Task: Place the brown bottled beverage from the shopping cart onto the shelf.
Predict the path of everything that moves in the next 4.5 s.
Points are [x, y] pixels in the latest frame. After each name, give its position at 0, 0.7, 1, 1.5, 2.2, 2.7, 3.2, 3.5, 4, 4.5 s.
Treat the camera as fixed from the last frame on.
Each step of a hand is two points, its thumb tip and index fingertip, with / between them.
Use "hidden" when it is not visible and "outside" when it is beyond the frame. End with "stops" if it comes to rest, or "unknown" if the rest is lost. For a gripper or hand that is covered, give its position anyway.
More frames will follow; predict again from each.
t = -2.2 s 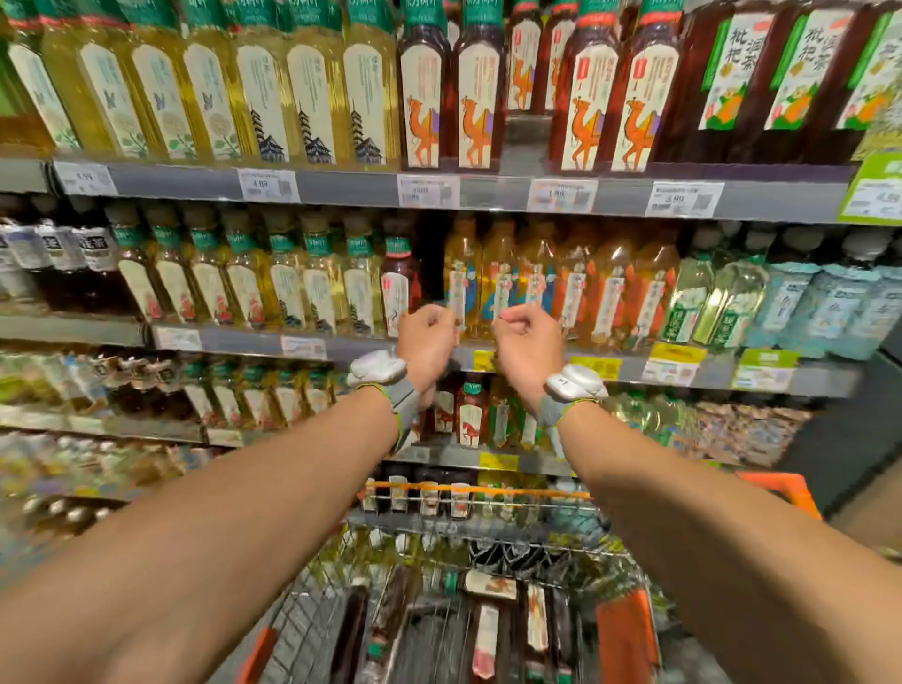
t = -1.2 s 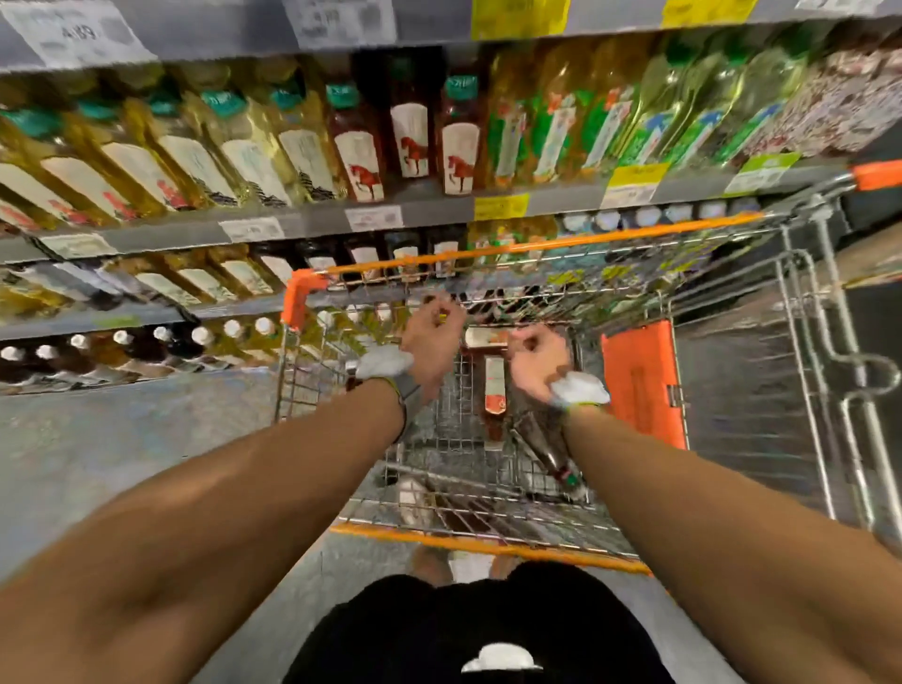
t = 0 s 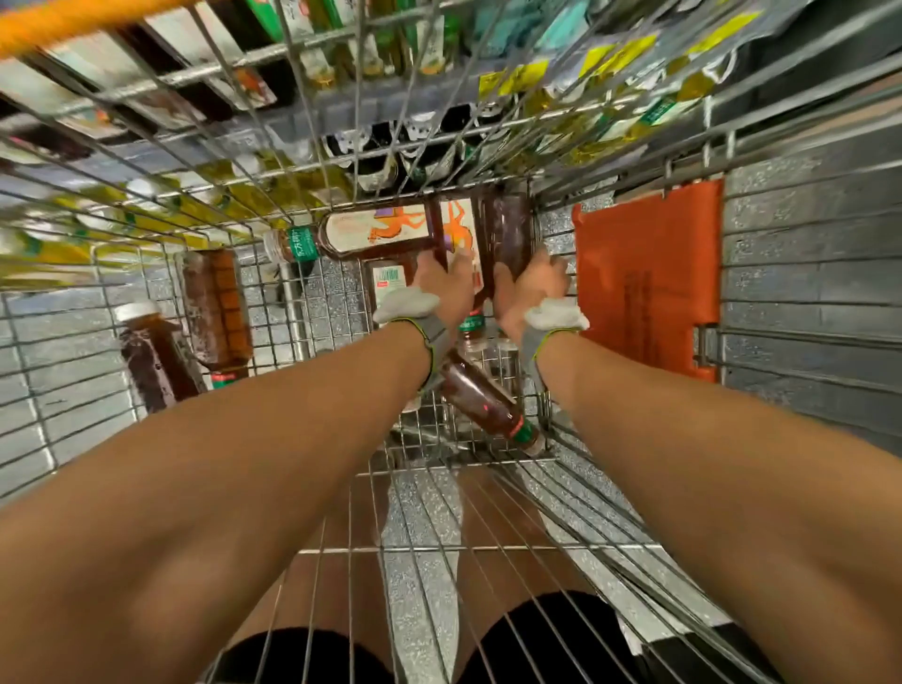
brown tea bottle with camel label and red-green neck: [459, 251] [449, 281] [421, 262] hidden hidden hidden hidden hidden hidden hidden
brown tea bottle with camel label and red-green neck: [509, 240] [502, 290] [510, 283] hidden hidden hidden hidden hidden hidden hidden
left hand: [464, 242]/[448, 260] [464, 268]/[430, 262] [450, 240]/[416, 216] unknown
right hand: [500, 266]/[535, 258] [485, 287]/[522, 283] [483, 255]/[513, 250] unknown

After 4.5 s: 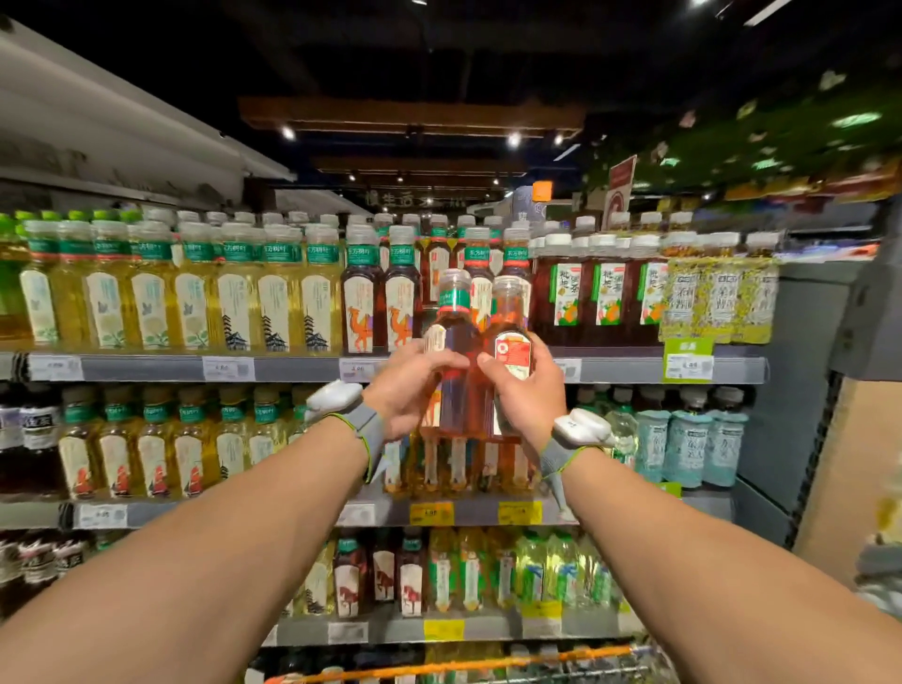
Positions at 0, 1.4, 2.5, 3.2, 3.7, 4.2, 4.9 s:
brown tea bottle with camel label and red-green neck: [451, 357] [472, 289] stops
brown tea bottle with camel label and red-green neck: [506, 360] [515, 286] [532, 285] [542, 271] [523, 269] [524, 271] [516, 289]
left hand: [472, 366]/[471, 356] [471, 284]/[460, 254] [478, 287]/[460, 265] [475, 289]/[463, 262] [475, 290]/[462, 262] [476, 290]/[461, 260] [477, 300]/[456, 268]
right hand: [478, 354]/[506, 338] [494, 294]/[537, 265] [530, 256]/[546, 264] [527, 242]/[564, 246] [491, 253]/[539, 253] [494, 249]/[541, 256] [501, 283]/[536, 269]

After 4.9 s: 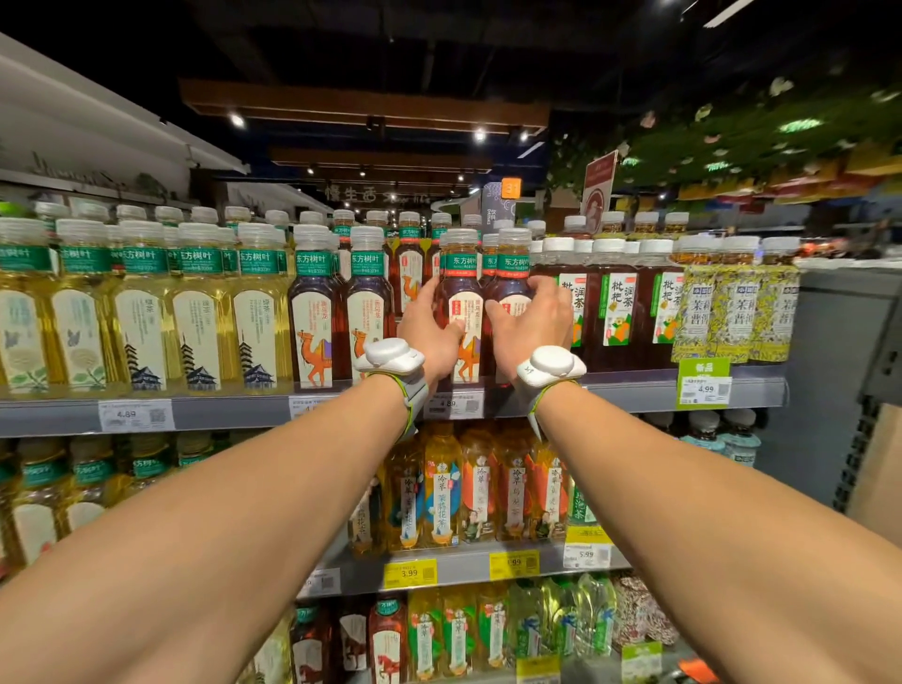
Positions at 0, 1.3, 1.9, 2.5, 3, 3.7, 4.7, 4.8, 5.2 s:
brown tea bottle with camel label and red-green neck: hidden outside outside outside outside outside outside outside [403, 642]
left hand: [461, 320]/[434, 279] [444, 470]/[445, 466] outside outside outside outside outside outside [453, 658]/[429, 604]
right hand: [491, 299]/[532, 281] [482, 471]/[493, 468] outside outside outside outside outside outside [460, 604]/[516, 560]

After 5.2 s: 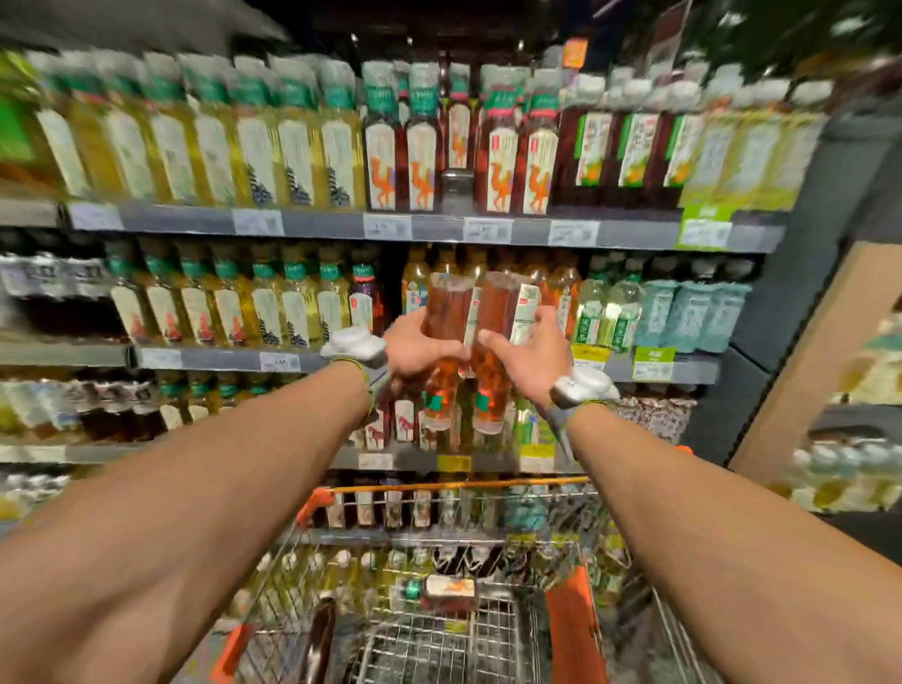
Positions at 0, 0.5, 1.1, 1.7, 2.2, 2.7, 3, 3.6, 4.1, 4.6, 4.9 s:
brown tea bottle with camel label and red-green neck: [444, 346] [394, 237] [377, 242] [421, 227] [481, 182] [497, 146] [499, 145] [497, 161] [499, 164] stops
brown tea bottle with camel label and red-green neck: [498, 348] [447, 239] [423, 233] [467, 231] [532, 189] [549, 148] [548, 145] [543, 163] [541, 164] [539, 162] [537, 170]
left hand: [474, 355]/[461, 332] [360, 228]/[386, 216] [340, 201]/[350, 175] [420, 223]/[405, 193] [509, 168]/[474, 162] [516, 143]/[485, 99] [513, 138]/[483, 101] [506, 154]/[473, 119] [496, 167]/[475, 150] [485, 183]/[473, 155] [475, 176]/[480, 165]
right hand: [481, 331]/[521, 317] [430, 262]/[444, 238] [404, 198]/[400, 207] [454, 235]/[451, 222] [511, 184]/[523, 191] [522, 145]/[548, 134] [518, 139]/[545, 126] [514, 158]/[564, 130] [525, 162]/[560, 150] [532, 179]/[552, 182] [536, 178]/[548, 189]

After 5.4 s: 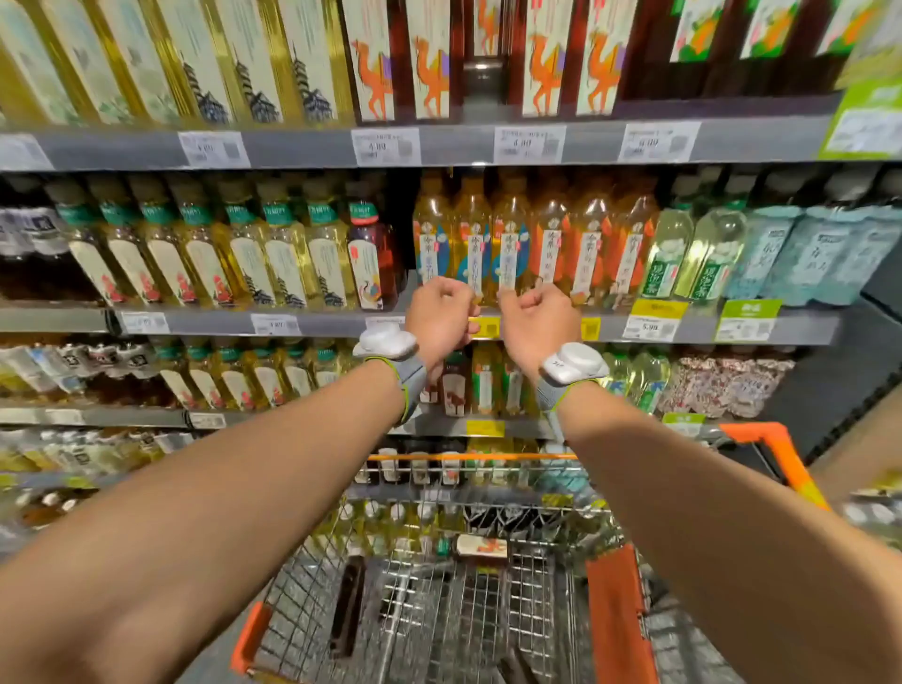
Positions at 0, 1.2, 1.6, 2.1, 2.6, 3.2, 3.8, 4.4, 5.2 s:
dark tea bottle with camel label and green neck: [475, 547] [475, 547] [475, 547] [475, 547] [474, 567] [463, 581] [468, 546] [534, 440] [509, 166]
white-capped brown loquat tea bottle: [347, 604] [347, 604] [347, 604] [351, 573] [410, 625] [449, 649] [434, 552] [479, 445] [424, 175]
left hand: [465, 291]/[474, 294] [477, 527]/[482, 532] [462, 559]/[463, 558] [376, 569]/[356, 555] [395, 594]/[375, 582] [441, 609]/[428, 602] [440, 528]/[427, 512] [491, 401]/[478, 385] [429, 69]/[418, 59]
right hand: [507, 280]/[517, 304] [502, 541]/[507, 561] [483, 576]/[489, 588] [453, 560]/[460, 539] [467, 576]/[471, 565] [444, 578]/[471, 576] [456, 526]/[476, 533] [528, 418]/[535, 418] [466, 149]/[514, 135]

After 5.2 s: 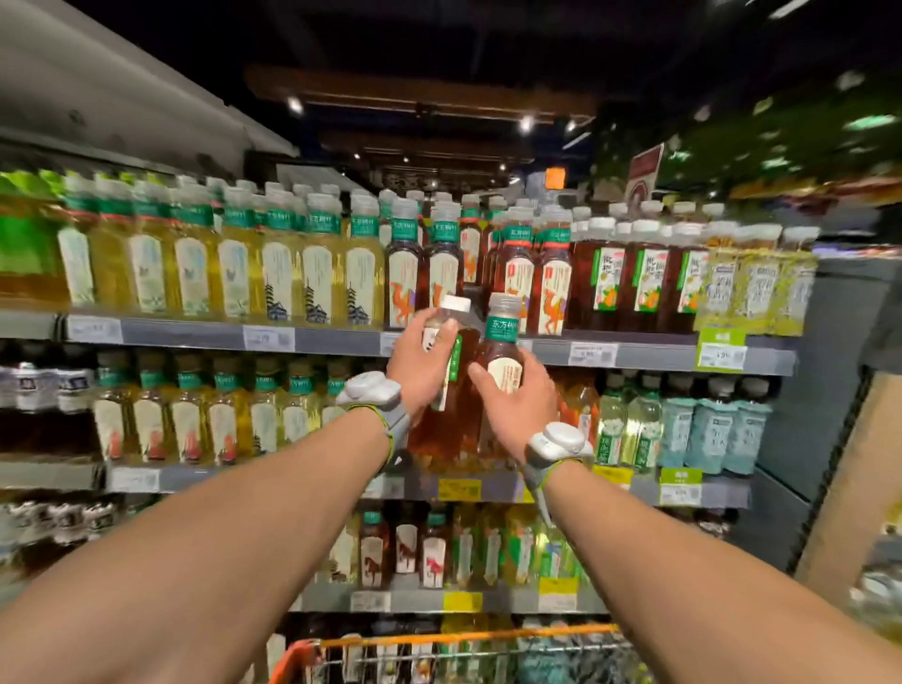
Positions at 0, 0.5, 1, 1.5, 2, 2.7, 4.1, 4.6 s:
dark tea bottle with camel label and green neck: [498, 374] [492, 265] [486, 258] [483, 258] [481, 270] [482, 271] [485, 249] [485, 249]
white-capped brown loquat tea bottle: [445, 381] [418, 303] [423, 301] [421, 306] [423, 302] [440, 298] [617, 267] [611, 266]
left hand: [452, 319]/[440, 309] [421, 253]/[413, 247] [419, 246]/[411, 247] [417, 253]/[409, 254] [418, 250]/[410, 250] [435, 248]/[422, 246] [546, 241]/[553, 198] [552, 269]/[572, 204]
right hand: [473, 365]/[501, 356] [466, 269]/[514, 248] [464, 259]/[510, 238] [462, 259]/[506, 240] [460, 268]/[498, 257] [469, 283]/[504, 260] [594, 273]/[649, 244] [591, 271]/[646, 245]

